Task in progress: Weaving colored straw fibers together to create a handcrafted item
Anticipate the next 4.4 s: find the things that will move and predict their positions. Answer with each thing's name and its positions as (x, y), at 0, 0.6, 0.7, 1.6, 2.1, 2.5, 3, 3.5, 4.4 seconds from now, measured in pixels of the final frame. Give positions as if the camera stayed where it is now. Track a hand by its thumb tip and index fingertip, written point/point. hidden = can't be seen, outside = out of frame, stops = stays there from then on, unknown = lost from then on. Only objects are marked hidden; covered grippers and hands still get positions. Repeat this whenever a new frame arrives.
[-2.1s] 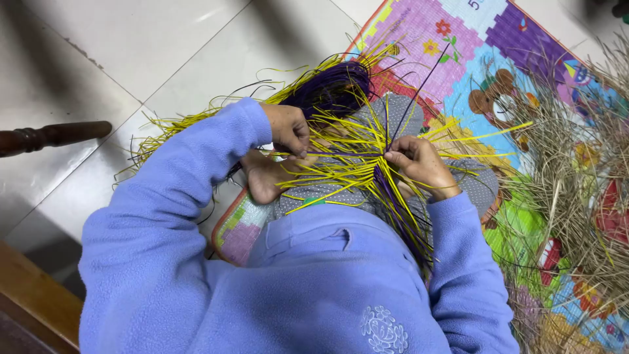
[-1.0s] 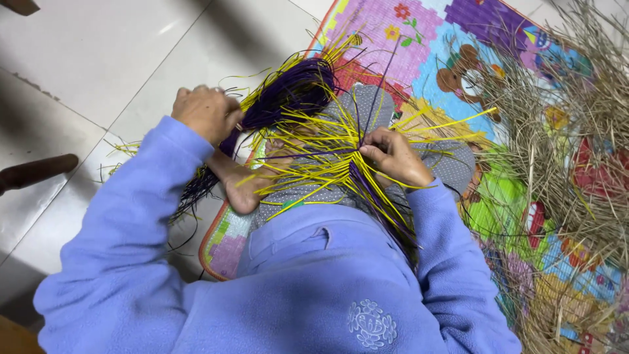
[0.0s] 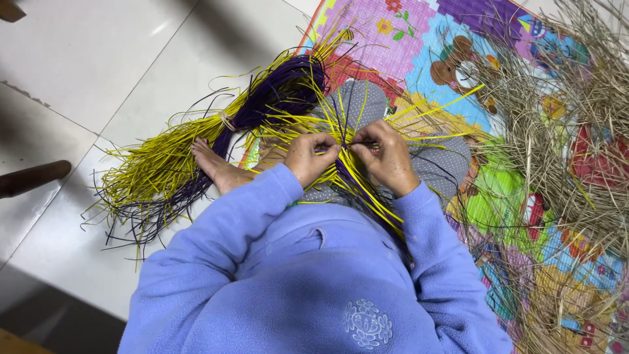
left hand: (336, 151)/(337, 149) (341, 156)/(341, 155) (342, 157)/(341, 154) (338, 151)/(334, 157) (337, 150)/(330, 152) (340, 150)/(336, 154) (337, 145)/(328, 148) (344, 160)/(341, 160) (339, 165)/(340, 162)
right hand: (354, 148)/(356, 142) (350, 143)/(348, 141) (348, 140)/(348, 138) (340, 197)/(347, 199) (321, 164)/(320, 162) (357, 165)/(358, 165) (437, 256)/(438, 256) (348, 169)/(356, 163) (352, 167)/(353, 160)

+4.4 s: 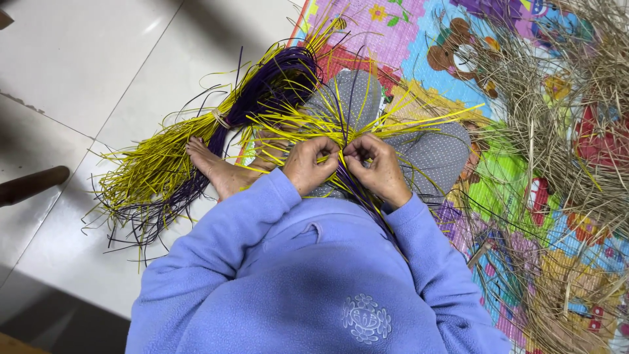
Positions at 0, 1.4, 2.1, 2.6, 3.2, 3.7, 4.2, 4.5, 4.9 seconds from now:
left hand: (335, 158)/(335, 155) (333, 155)/(333, 156) (306, 82)/(308, 90) (332, 149)/(328, 147) (332, 149)/(333, 149) (319, 157)/(331, 151) (327, 148)/(329, 152) (339, 146)/(335, 148) (332, 150)/(331, 154)
right hand: (348, 160)/(348, 153) (345, 152)/(348, 147) (337, 160)/(342, 156) (338, 152)/(339, 145) (341, 157)/(340, 147) (341, 159)/(338, 149) (341, 157)/(337, 147) (341, 160)/(345, 156) (345, 163)/(350, 161)

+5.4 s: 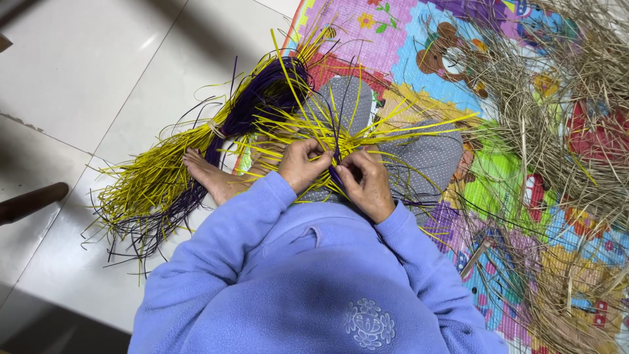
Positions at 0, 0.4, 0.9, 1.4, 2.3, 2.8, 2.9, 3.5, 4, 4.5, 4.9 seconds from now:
left hand: (329, 156)/(328, 155) (330, 156)/(328, 156) (331, 157)/(327, 158) (331, 157)/(327, 156) (328, 151)/(325, 158) (322, 153)/(322, 151) (323, 153)/(322, 152) (327, 157)/(326, 155) (326, 151)/(326, 140) (329, 160)/(331, 157) (327, 158)/(332, 156)
right hand: (338, 169)/(342, 170) (344, 170)/(342, 172) (345, 147)/(340, 143) (345, 140)/(334, 128) (344, 164)/(338, 160) (337, 163)/(337, 158) (337, 160)/(336, 156) (335, 150)/(332, 145) (337, 151)/(335, 148) (339, 154)/(337, 150) (337, 161)/(335, 160)

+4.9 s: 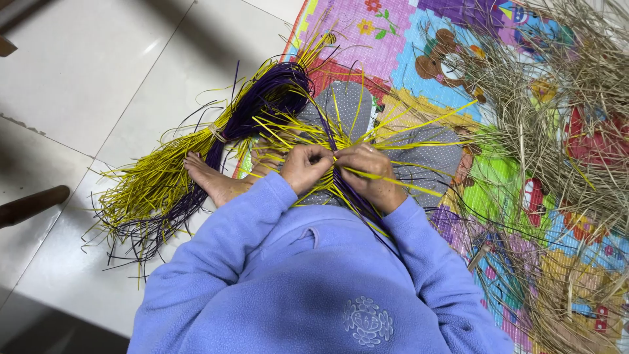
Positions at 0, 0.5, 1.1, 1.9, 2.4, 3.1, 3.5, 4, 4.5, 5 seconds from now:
left hand: (328, 162)/(333, 160) (331, 166)/(328, 166) (326, 165)/(321, 161) (340, 167)/(336, 162) (338, 170)/(332, 164) (336, 164)/(329, 164) (332, 158)/(327, 168) (323, 167)/(323, 163) (326, 169)/(323, 168) (321, 167)/(323, 160)
right hand: (338, 165)/(336, 164) (335, 160)/(333, 156) (334, 197)/(339, 183) (342, 198)/(344, 192) (345, 174)/(341, 161) (381, 163)/(373, 159) (313, 206)/(298, 198) (335, 180)/(339, 173) (335, 170)/(331, 162) (332, 165)/(330, 163)

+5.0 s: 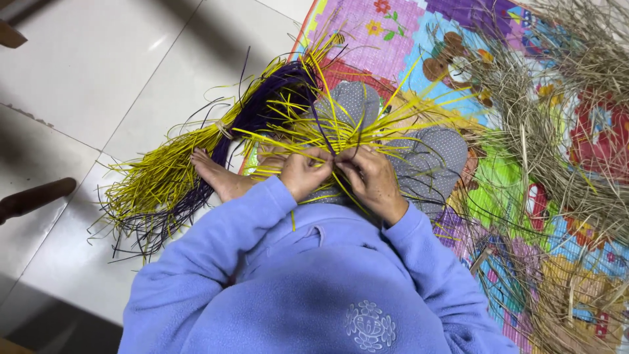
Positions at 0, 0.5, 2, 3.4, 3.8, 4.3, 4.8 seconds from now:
right hand: (340, 164)/(338, 162) (338, 187)/(338, 186) (349, 158)/(342, 156) (343, 164)/(343, 161) (341, 160)/(346, 162) (342, 187)/(343, 186) (357, 184)/(361, 187)

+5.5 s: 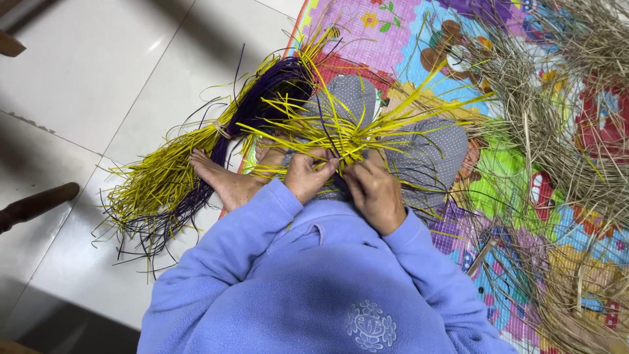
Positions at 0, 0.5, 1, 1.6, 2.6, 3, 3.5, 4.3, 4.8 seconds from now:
right hand: (347, 176)/(346, 176) (339, 150)/(340, 146) (342, 162)/(342, 156) (348, 163)/(349, 158) (348, 174)/(349, 171) (349, 159)/(350, 163) (348, 142)/(358, 143) (359, 153)/(359, 160) (375, 171)/(374, 171)

